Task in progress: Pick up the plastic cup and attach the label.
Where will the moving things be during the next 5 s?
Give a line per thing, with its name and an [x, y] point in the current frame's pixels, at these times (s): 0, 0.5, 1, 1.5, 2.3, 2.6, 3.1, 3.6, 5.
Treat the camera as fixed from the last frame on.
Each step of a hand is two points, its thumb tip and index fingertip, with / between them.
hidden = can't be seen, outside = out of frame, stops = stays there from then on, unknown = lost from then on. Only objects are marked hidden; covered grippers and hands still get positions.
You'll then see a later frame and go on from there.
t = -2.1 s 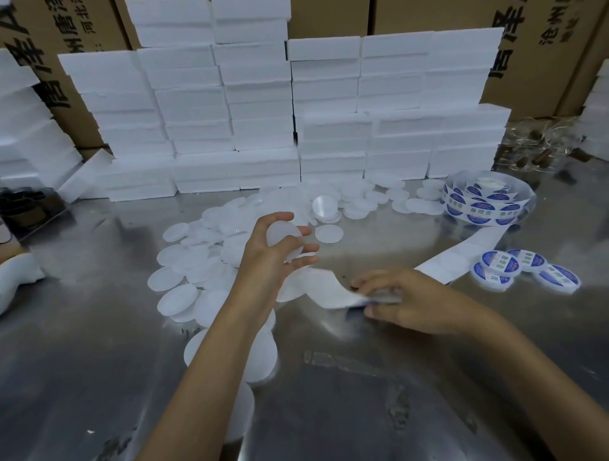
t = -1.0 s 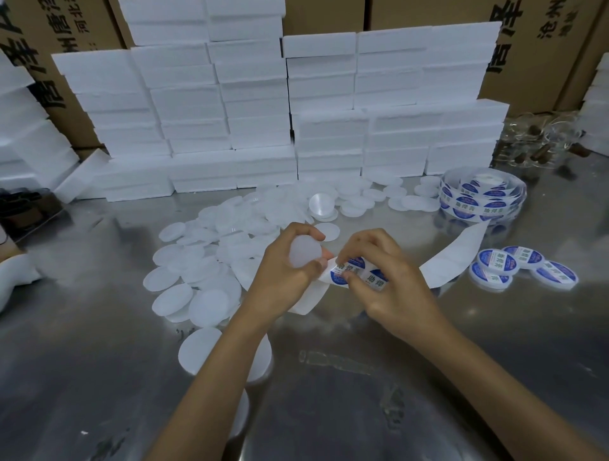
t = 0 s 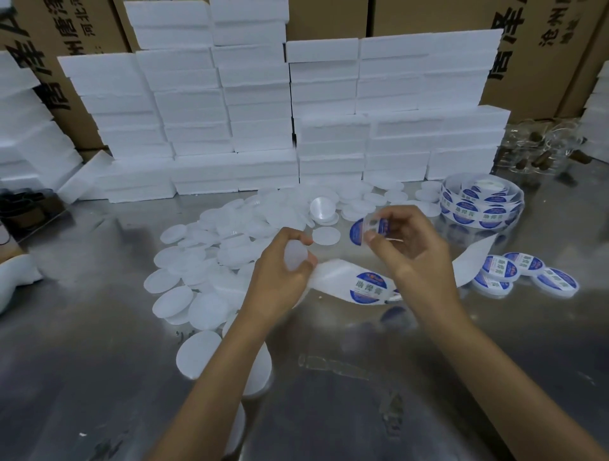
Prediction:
round translucent plastic cup: [295, 254] [304, 241] [310, 241] [312, 241] [337, 247] [337, 245] [335, 257] [379, 219] [483, 267]
label roll with trailing backing strip: [385, 290] [424, 279] stops
round blue and white label: [368, 230] [311, 236] [313, 239] [315, 240] [337, 247] [337, 245] [335, 257] [379, 219] [483, 265]
left hand: [315, 251]/[311, 238] [257, 209]/[310, 217] [275, 211]/[316, 217] [288, 215]/[324, 219] [333, 242]/[337, 222] [333, 246]/[321, 231] [342, 253]/[336, 233] [309, 235]/[313, 214] [269, 238]/[275, 220]
right hand: [365, 234]/[373, 223] [301, 241]/[312, 223] [303, 243]/[313, 225] [301, 242]/[313, 222] [350, 217]/[340, 255] [340, 233]/[346, 264] [344, 230]/[339, 272] [384, 220]/[373, 249] [335, 223]/[334, 228]

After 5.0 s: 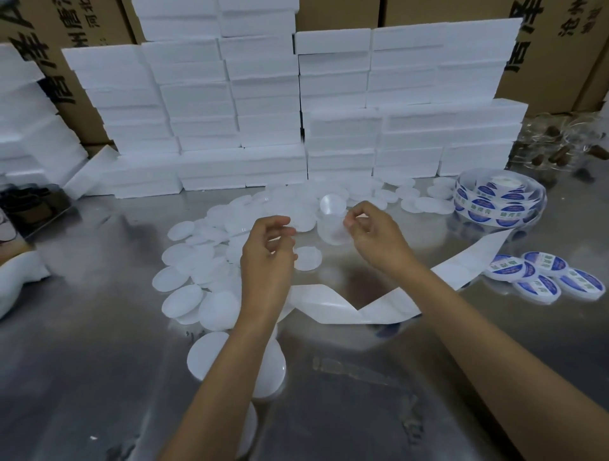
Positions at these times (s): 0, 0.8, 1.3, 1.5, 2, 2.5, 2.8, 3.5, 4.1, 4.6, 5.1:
round translucent plastic cup: [334, 228] [299, 236] [324, 252] [324, 255] [319, 257] [310, 236] [319, 236] [333, 239] [337, 235] [353, 243] [367, 226]
label roll with trailing backing strip: [400, 304] [399, 290] [404, 286] [407, 286] [403, 294] [461, 280] stops
round blue and white label: hidden [382, 291] [370, 278] [366, 278] [373, 258] [343, 227] [334, 236] [336, 239] [337, 235] [353, 243] [366, 226]
left hand: [281, 236]/[287, 218] [320, 238]/[315, 210] [354, 252]/[343, 229] [350, 257]/[343, 234] [343, 257]/[337, 241] [270, 208]/[318, 208] [279, 207]/[329, 210] [305, 211]/[343, 214] [299, 209]/[343, 208] [313, 215]/[360, 218] [319, 216]/[338, 208]
right hand: [348, 221]/[347, 226] [370, 297]/[368, 297] [365, 276]/[364, 275] [359, 277]/[361, 250] [375, 257]/[377, 248] [334, 234]/[345, 210] [322, 240]/[335, 220] [324, 244]/[336, 217] [334, 233]/[353, 263] [350, 224]/[375, 275] [380, 219]/[375, 261]

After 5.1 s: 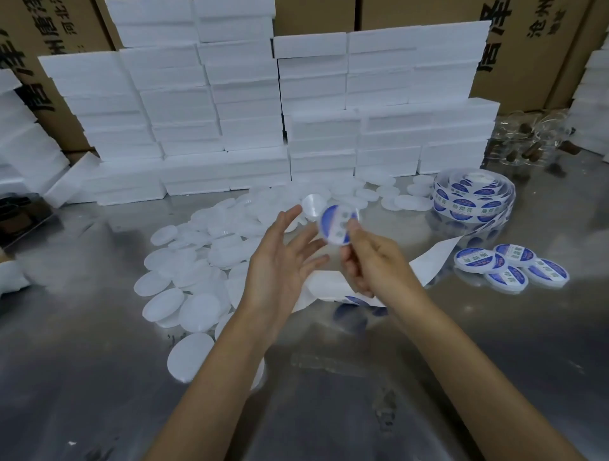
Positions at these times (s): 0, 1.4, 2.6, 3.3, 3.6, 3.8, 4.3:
round translucent plastic cup: [339, 224] [476, 245] stops
round translucent plastic cup: [314, 205] [316, 207] [304, 219] [316, 240] [308, 240] [304, 244] [323, 228]
label roll with trailing backing strip: [422, 269] [422, 269] [368, 272] [376, 266] [378, 262] [369, 281] [426, 259]
round blue and white label: [339, 224] [476, 244] stops
round blue and white label: hidden hidden [349, 274] [350, 263] [353, 262] [364, 233] [329, 225]
left hand: [291, 216]/[311, 208] [260, 229]/[275, 228] [322, 231]/[317, 198] [340, 245]/[327, 215] [331, 246]/[316, 215] [323, 250]/[311, 219] [282, 201]/[331, 206]
right hand: [352, 217]/[348, 258] [315, 215]/[316, 202] [353, 281]/[349, 282] [347, 264]/[337, 252] [350, 260]/[348, 253] [362, 243]/[365, 231] [321, 226]/[335, 210]

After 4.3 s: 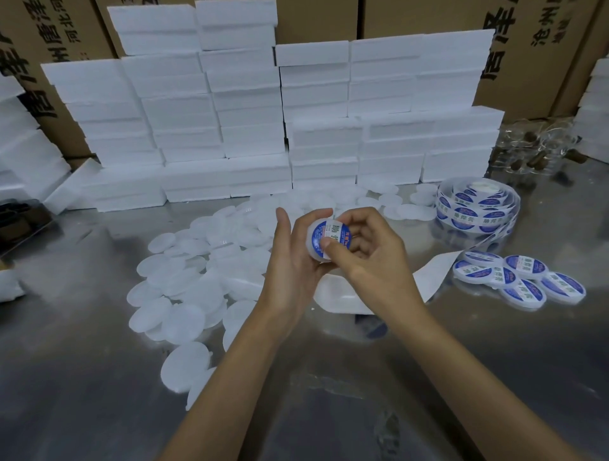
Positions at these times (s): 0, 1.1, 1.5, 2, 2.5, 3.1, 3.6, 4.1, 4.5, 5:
round translucent plastic cup: [324, 240] [334, 239] [347, 240] [352, 251] [350, 247] [350, 250] [348, 255] [493, 254] [502, 259] [502, 259]
round blue and white label: [330, 238] [335, 239] [347, 239] [352, 251] [350, 247] [350, 250] [348, 255] [493, 252] [502, 258] [502, 258]
left hand: [282, 213]/[332, 217] [308, 216]/[343, 217] [313, 219]/[350, 216] [352, 250]/[333, 239] [358, 257]/[348, 220] [340, 256]/[347, 221] [335, 242]/[341, 227] [318, 239]/[321, 217] [284, 251]/[301, 236] [288, 254]/[305, 241]
right hand: [321, 239]/[337, 223] [325, 241]/[362, 217] [336, 234]/[360, 262] [366, 223]/[365, 268] [371, 230]/[349, 247] [358, 242]/[362, 272] [353, 247]/[366, 282] [495, 250]/[471, 248] [436, 218]/[421, 228] [364, 222]/[359, 208]

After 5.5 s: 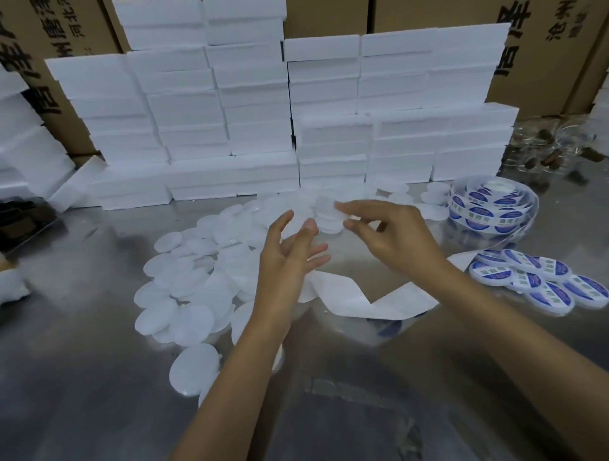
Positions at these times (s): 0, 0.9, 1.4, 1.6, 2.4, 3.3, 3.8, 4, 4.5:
round translucent plastic cup: [348, 216] [334, 259] [332, 261] [336, 261] [315, 249] [332, 242] [332, 243] [341, 246] [354, 246]
label roll with trailing backing strip: [404, 301] [400, 287] [404, 287] [407, 289] [464, 287] stops
round blue and white label: hidden [374, 290] [370, 284] [373, 285] [398, 244] [337, 240] [333, 242] [341, 244] [354, 246]
left hand: [311, 219]/[296, 206] [349, 260]/[351, 244] [350, 262]/[352, 242] [353, 263]/[354, 242] [315, 243]/[324, 225] [301, 214]/[341, 218] [296, 220]/[334, 221] [302, 223]/[338, 223] [319, 225]/[353, 223]
right hand: [345, 221]/[336, 203] [366, 290]/[363, 290] [363, 283]/[356, 268] [365, 284]/[359, 270] [391, 245]/[411, 230] [327, 242]/[346, 224] [329, 247]/[364, 215] [328, 243]/[366, 264] [340, 239]/[373, 273]

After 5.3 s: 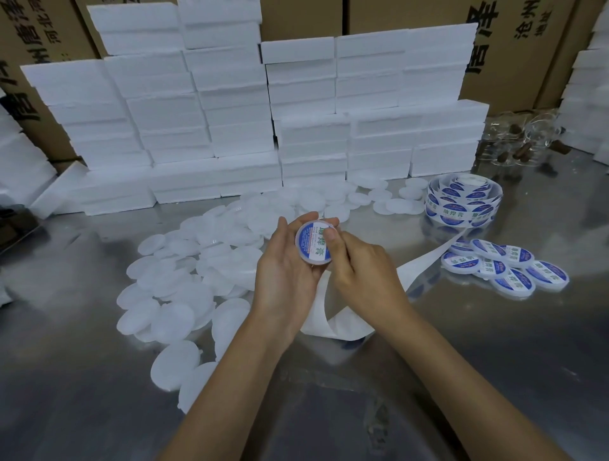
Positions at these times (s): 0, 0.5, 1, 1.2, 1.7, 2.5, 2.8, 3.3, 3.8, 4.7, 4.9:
round translucent plastic cup: [317, 242] [336, 229] [472, 246] [499, 251] stops
round translucent plastic cup: [337, 213] [337, 213] [337, 213] [337, 213] [335, 213] [309, 241] [283, 243] [296, 248] [299, 250] [305, 265] [311, 270]
label roll with trailing backing strip: [407, 273] [407, 273] [407, 273] [407, 273] [407, 273] [407, 273] [387, 278] [361, 290] [363, 289] [365, 285] [367, 281]
round blue and white label: [317, 242] [336, 229] [472, 244] [499, 249] stops
left hand: [284, 222]/[318, 222] [300, 221]/[315, 214] [295, 234]/[310, 230] [292, 239]/[307, 236] [286, 263]/[298, 255] [306, 230]/[307, 212] [283, 234]/[294, 217] [335, 242]/[312, 223] [333, 255]/[315, 226] [324, 269]/[318, 246] [329, 278]/[326, 254]
right hand: [329, 232]/[330, 256] [340, 230]/[337, 259] [479, 237]/[453, 235] [452, 220]/[432, 223] [329, 223]/[341, 208] [323, 231]/[322, 246] [336, 338]/[327, 321] [338, 272]/[337, 282] [340, 267]/[337, 273] [337, 279]/[328, 267] [339, 275]/[336, 270]

